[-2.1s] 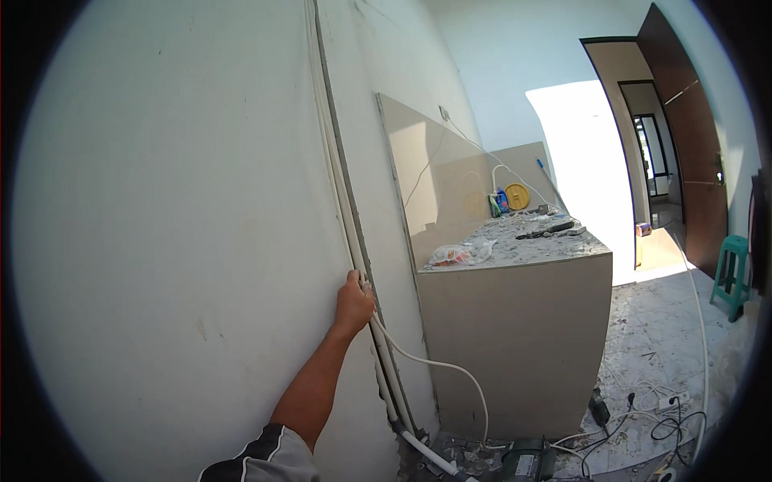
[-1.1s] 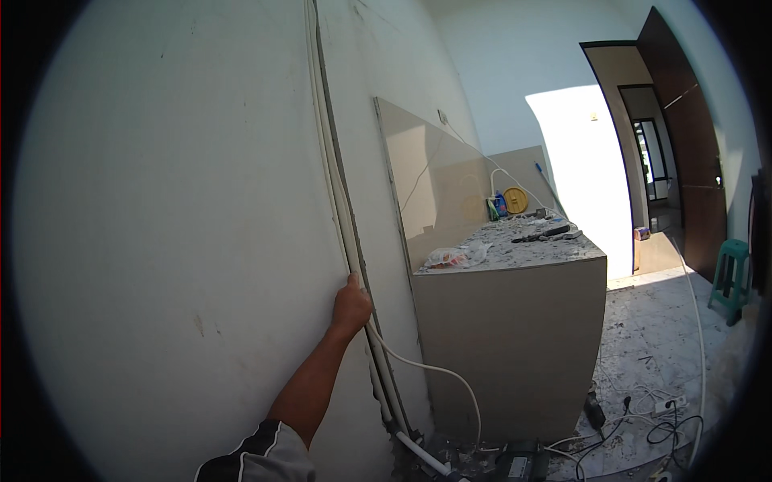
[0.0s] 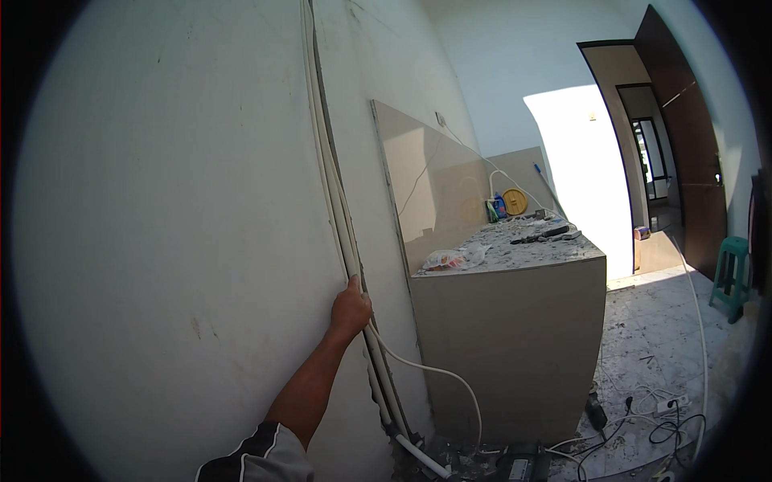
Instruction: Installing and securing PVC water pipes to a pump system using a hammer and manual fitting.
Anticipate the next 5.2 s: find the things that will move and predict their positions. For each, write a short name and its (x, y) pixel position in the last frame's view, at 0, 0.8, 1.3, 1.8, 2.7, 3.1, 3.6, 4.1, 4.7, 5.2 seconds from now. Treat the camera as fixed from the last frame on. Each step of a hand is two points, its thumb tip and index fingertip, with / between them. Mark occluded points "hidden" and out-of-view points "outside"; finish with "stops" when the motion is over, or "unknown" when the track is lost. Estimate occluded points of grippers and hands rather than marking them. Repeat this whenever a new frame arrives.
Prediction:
white electrical cable: (413, 364) (411, 368) (411, 368) (411, 368) (411, 362) (405, 357) (438, 395) (450, 438) (528, 382) (538, 395)
left hand: (365, 296)/(354, 277) (364, 297)/(354, 278) (364, 301)/(354, 275) (364, 303)/(352, 275) (367, 304)/(353, 292) (361, 304)/(355, 299) (409, 373)/(407, 373) (449, 430)/(447, 432) (488, 359)/(499, 361) (417, 322)/(429, 323)

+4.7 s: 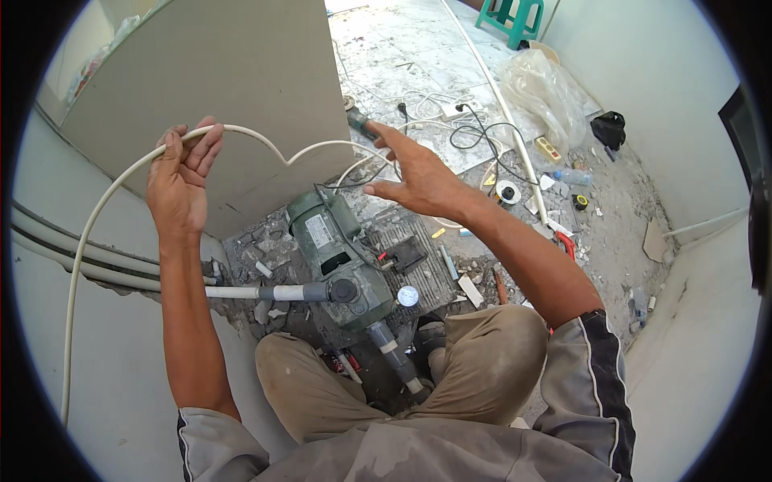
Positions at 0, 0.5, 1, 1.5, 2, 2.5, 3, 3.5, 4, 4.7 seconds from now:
white electrical cable: (241, 130) (261, 141) (364, 209) (341, 181) (365, 105) (256, 150) (237, 175) (257, 180) (271, 135) (336, 143)
left hand: (166, 138)/(184, 130) (67, 178)/(80, 162) (152, 245)/(157, 246) (231, 204)/(222, 174) (294, 141)/(300, 136) (152, 188)/(160, 177) (215, 274)/(219, 272) (196, 234)/(193, 233) (140, 262)/(147, 258) (293, 279)/(287, 282)
right hand: (371, 184)/(373, 129) (433, 131)/(433, 119) (550, 140)/(548, 137) (464, 130)/(459, 91) (438, 134)/(427, 84) (449, 155)/(449, 130) (343, 115)/(347, 91) (342, 171)/(339, 137) (487, 51)/(488, 50) (453, 47)/(454, 47)

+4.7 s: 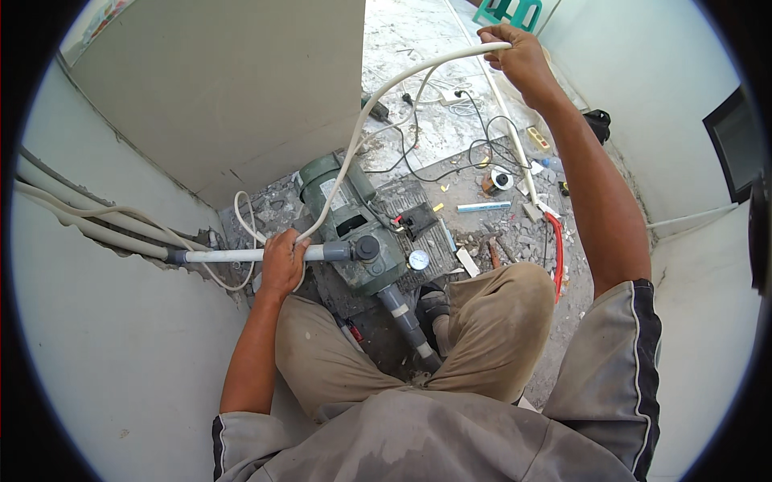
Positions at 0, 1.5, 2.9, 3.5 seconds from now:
white electrical cable: (368, 106) (355, 86) (413, 255) (432, 235)
black pump power cord: (362, 199) (362, 199) (418, 139) (479, 131)
left hand: (306, 242)/(298, 246) (253, 176)/(244, 169) (370, 302)/(360, 286) (383, 275)/(378, 262)
right hand: (481, 36)/(478, 36) (479, 56)/(469, 62) (389, 86)/(387, 56) (472, 146)/(469, 116)

